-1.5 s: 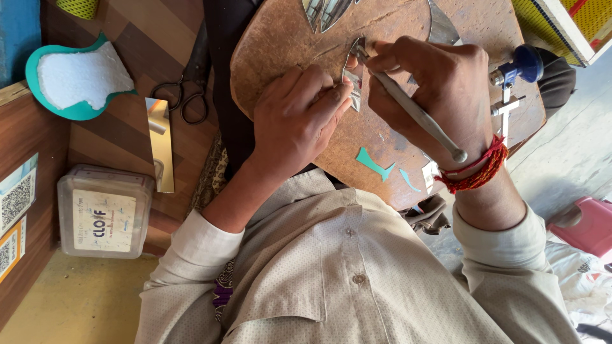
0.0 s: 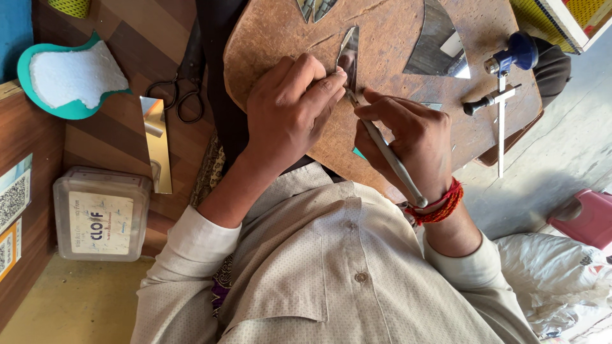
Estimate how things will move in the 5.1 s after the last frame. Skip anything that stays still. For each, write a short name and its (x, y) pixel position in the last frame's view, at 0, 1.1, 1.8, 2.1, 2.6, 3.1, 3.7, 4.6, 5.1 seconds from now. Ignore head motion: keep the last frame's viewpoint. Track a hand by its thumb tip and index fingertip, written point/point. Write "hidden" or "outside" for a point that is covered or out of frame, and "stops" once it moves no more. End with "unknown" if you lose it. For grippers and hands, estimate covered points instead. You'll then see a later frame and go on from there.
silver pen-style glass cutter: (384, 148) (389, 108) (360, 113) (398, 118) (403, 122) (414, 137) (402, 128) (361, 194) (372, 182)
small leaf-shaped mirror piece: (347, 59) (348, 47) (343, 66) (348, 91) (365, 108) (351, 97) (355, 102) outside outside
leaf-shaped mirror piece: (305, 8) (305, 8) (305, 8) (305, 8) (305, 8) (305, 8) (305, 8) (305, 8) outside
left hand: (345, 85)/(341, 74) (343, 82)/(341, 52) (337, 85)/(335, 57) (349, 97)/(349, 56) (363, 109)/(368, 80) (350, 102)/(349, 72) (364, 99)/(360, 59) outside outside
right hand: (360, 124)/(363, 114) (363, 88)/(379, 79) (350, 85)/(366, 80) (359, 101)/(390, 94) (368, 109)/(403, 104) (388, 119)/(415, 114) (376, 113)/(409, 104) (375, 186)/(362, 175) (391, 186)/(380, 168)

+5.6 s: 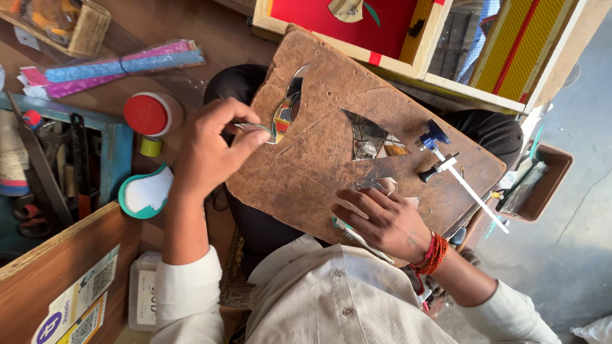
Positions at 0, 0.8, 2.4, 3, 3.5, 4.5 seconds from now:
small leaf-shaped mirror piece: (251, 127) (304, 111) hidden hidden hidden hidden
leaf-shaped mirror piece: (259, 132) (302, 113) hidden hidden hidden hidden
leaf-shaped mirror piece: (282, 118) (293, 107) hidden hidden hidden hidden
large angular mirror piece: (373, 140) (373, 140) (373, 140) (372, 148) (338, 144) (362, 136)
left hand: (264, 132)/(252, 123) (311, 120)/(303, 87) (405, 108)/(418, 78) (370, 147)/(359, 130) (323, 156)/(301, 156) (351, 163)/(353, 134)
right hand: (356, 221)/(337, 205) (342, 240)/(327, 226) (438, 185)/(442, 183) (436, 199)/(441, 197) (363, 201)/(363, 189) (451, 180)/(459, 179)

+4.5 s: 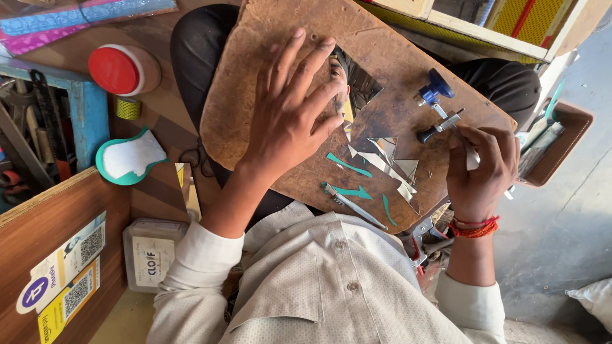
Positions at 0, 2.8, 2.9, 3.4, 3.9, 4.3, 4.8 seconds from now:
circle glass cutter with blue suction cup: (448, 121) (343, 71) (343, 74) (355, 102) (350, 121) (351, 130) (448, 127)
large angular mirror piece: (352, 86) (355, 88) (355, 88) (355, 88) (355, 88) (355, 88) (360, 76)
left hand: (340, 119)/(340, 83) (325, 106)/(306, 107) (325, 106)/(306, 107) (325, 105)/(306, 106) (325, 108)/(305, 110) (324, 108)/(306, 110) (351, 112)/(336, 75)
right hand: (453, 138)/(462, 136) (374, 56)/(375, 42) (379, 62)/(379, 51) (383, 99)/(390, 104) (370, 131)/(375, 132) (363, 143)/(366, 139) (450, 136)/(459, 139)

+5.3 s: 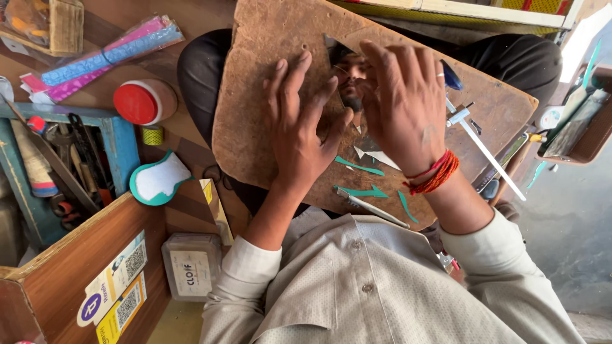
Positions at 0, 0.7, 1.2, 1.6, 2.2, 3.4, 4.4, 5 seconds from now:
circle glass cutter with blue suction cup: (457, 117) (457, 117) (457, 117) (457, 117) (457, 117) (457, 117) (463, 124) (480, 114)
large angular mirror piece: (350, 76) (362, 119) (361, 120) (361, 118) (367, 96) (362, 100) (334, 81) (350, 93)
curved petal-shaped mirror piece: hidden hidden hidden hidden (322, 114) (255, 93) stops
left hand: (351, 110)/(334, 77) (351, 125)/(344, 128) (353, 126)/(346, 130) (353, 126)/(346, 132) (315, 103)/(311, 102) (340, 143)/(337, 131) (340, 133)/(339, 117) (353, 124)/(338, 81)
right hand: (357, 84)/(364, 36) (350, 119)/(353, 71) (352, 122)/(354, 73) (352, 120)/(356, 79) (357, 102)/(367, 67) (359, 87)/(384, 42) (456, 143)/(475, 137) (485, 124)/(488, 121)

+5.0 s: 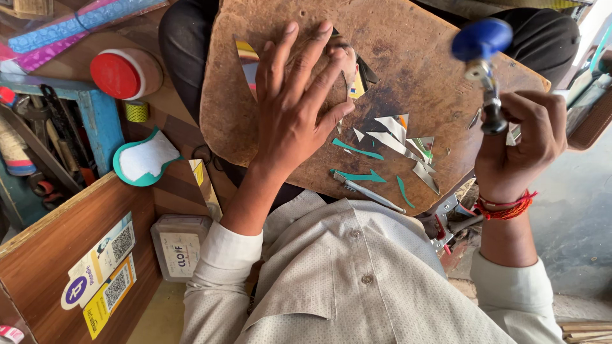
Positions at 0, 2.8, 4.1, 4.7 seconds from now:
circle glass cutter with blue suction cup: (491, 96) (332, 61) (355, 101) (445, 89)
left hand: (353, 103)/(340, 54) (324, 90)/(295, 112) (327, 92)/(295, 116) (348, 92)/(322, 49)

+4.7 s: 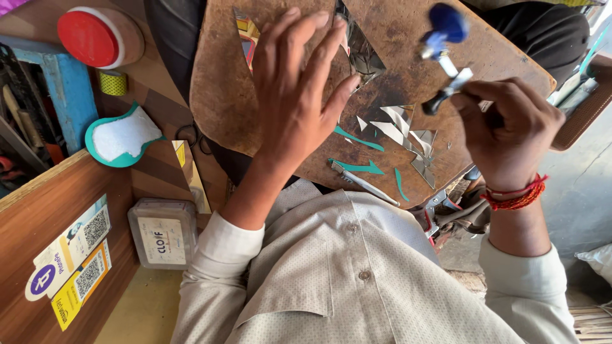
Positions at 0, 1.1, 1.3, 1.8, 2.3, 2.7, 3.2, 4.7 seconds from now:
circle glass cutter with blue suction cup: (457, 80) (485, 89) (496, 91) (474, 95) stops
large angular mirror piece: (361, 50) (397, 13) (399, 19) outside (422, 66) (400, 138) (376, 135) (355, 115)
left hand: (355, 76)/(333, 26) (391, 43)/outside (399, 35)/outside (412, 23)/outside (416, 61)/(413, 40) (400, 124)/(397, 112) (377, 118)/(372, 113) (361, 112)/(353, 106)
right hand: (456, 92)/(465, 90) (485, 98)/(491, 97) (481, 96)/(487, 94) (468, 99)/(475, 97) (474, 91)/(496, 74) (414, 122)/(450, 24) (396, 125)/(410, 57) (391, 125)/(396, 118)

